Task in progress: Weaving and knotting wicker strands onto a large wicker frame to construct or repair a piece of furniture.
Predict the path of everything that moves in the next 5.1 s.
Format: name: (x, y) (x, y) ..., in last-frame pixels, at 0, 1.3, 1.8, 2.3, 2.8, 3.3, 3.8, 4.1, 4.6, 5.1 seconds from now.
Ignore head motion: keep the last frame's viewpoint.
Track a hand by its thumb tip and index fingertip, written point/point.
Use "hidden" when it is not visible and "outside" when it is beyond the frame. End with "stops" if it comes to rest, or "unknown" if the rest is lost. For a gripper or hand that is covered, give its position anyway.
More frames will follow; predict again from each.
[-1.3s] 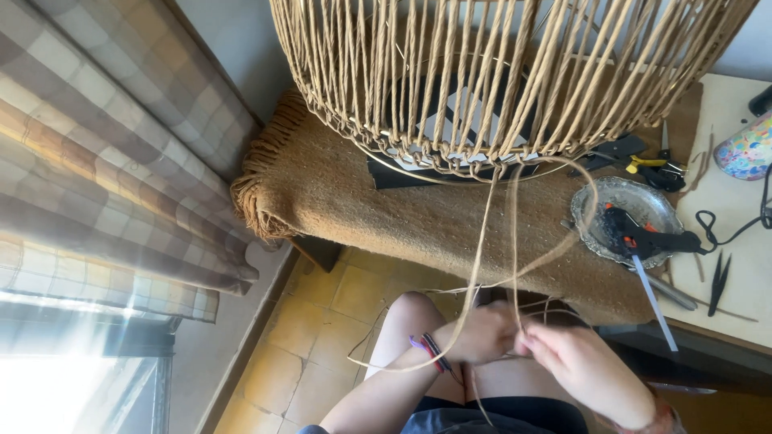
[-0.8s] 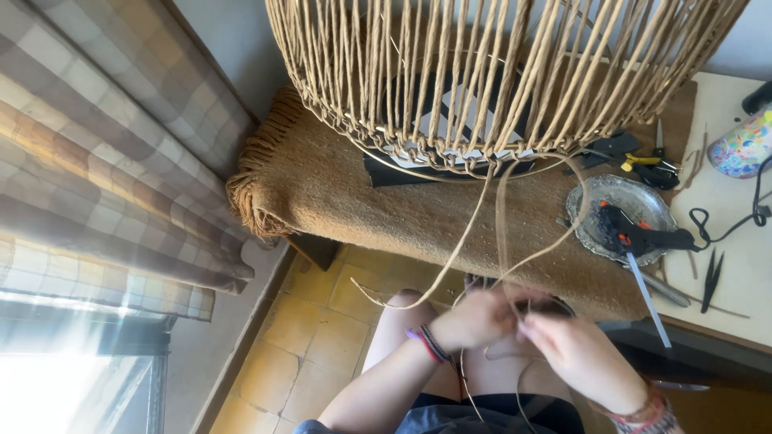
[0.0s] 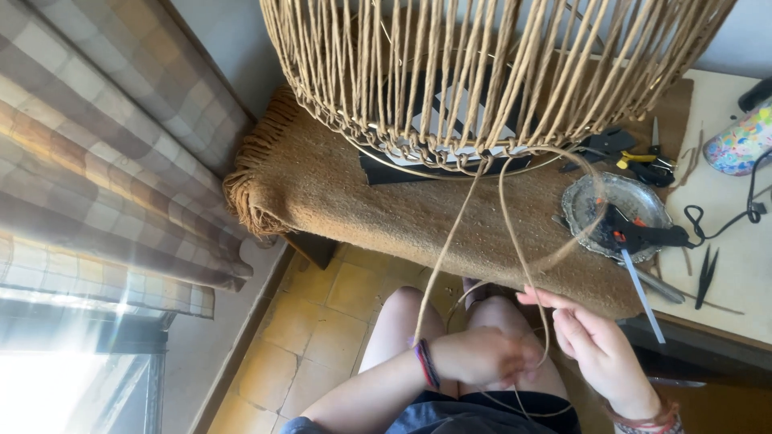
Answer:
long tan wicker strand: (528, 277) (625, 282) (507, 295) (504, 295) (514, 277) (476, 247) (538, 262) (539, 297) (514, 252) (509, 239)
left hand: (515, 384)/(529, 379) (498, 247)/(447, 194) (515, 364)/(486, 383) (512, 335)/(538, 295) (494, 332)/(520, 323) (498, 268)/(477, 232) (460, 232)/(468, 254) (474, 259)/(485, 276) (492, 297)/(507, 260) (483, 229)/(494, 253)
right hand: (559, 314)/(530, 290) (584, 289)/(559, 292) (536, 314)/(510, 305) (537, 347)/(520, 355) (521, 332)/(526, 343) (504, 310)/(489, 304) (640, 276)/(617, 295) (613, 313)/(612, 249) (514, 301)/(519, 319) (540, 239)/(521, 228)

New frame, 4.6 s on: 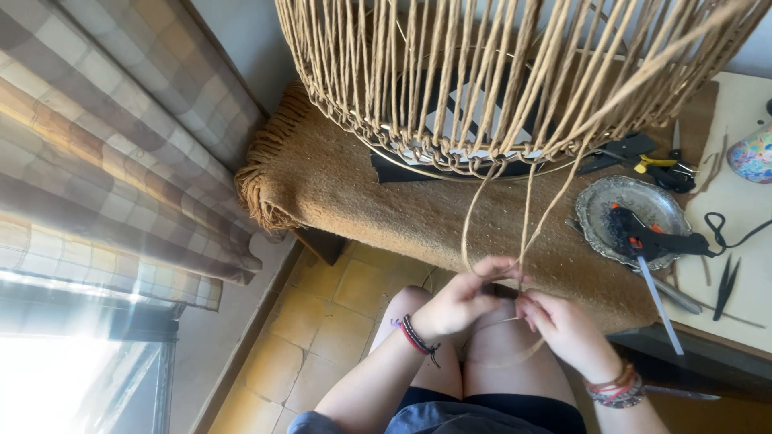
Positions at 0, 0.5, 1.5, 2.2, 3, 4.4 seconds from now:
long tan wicker strand: (522, 256) (518, 242) (669, 295) (510, 284) (522, 254) (500, 189)
left hand: (499, 301)/(515, 264) (491, 232)/(502, 256) (546, 243)/(537, 199) (479, 309)/(480, 304) (491, 371)/(507, 235) (456, 243)/(475, 201)
right hand: (522, 305)/(527, 323) (551, 244)/(531, 232) (587, 286)/(584, 284) (504, 300)/(495, 320) (540, 263)/(533, 234) (516, 205)/(517, 186)

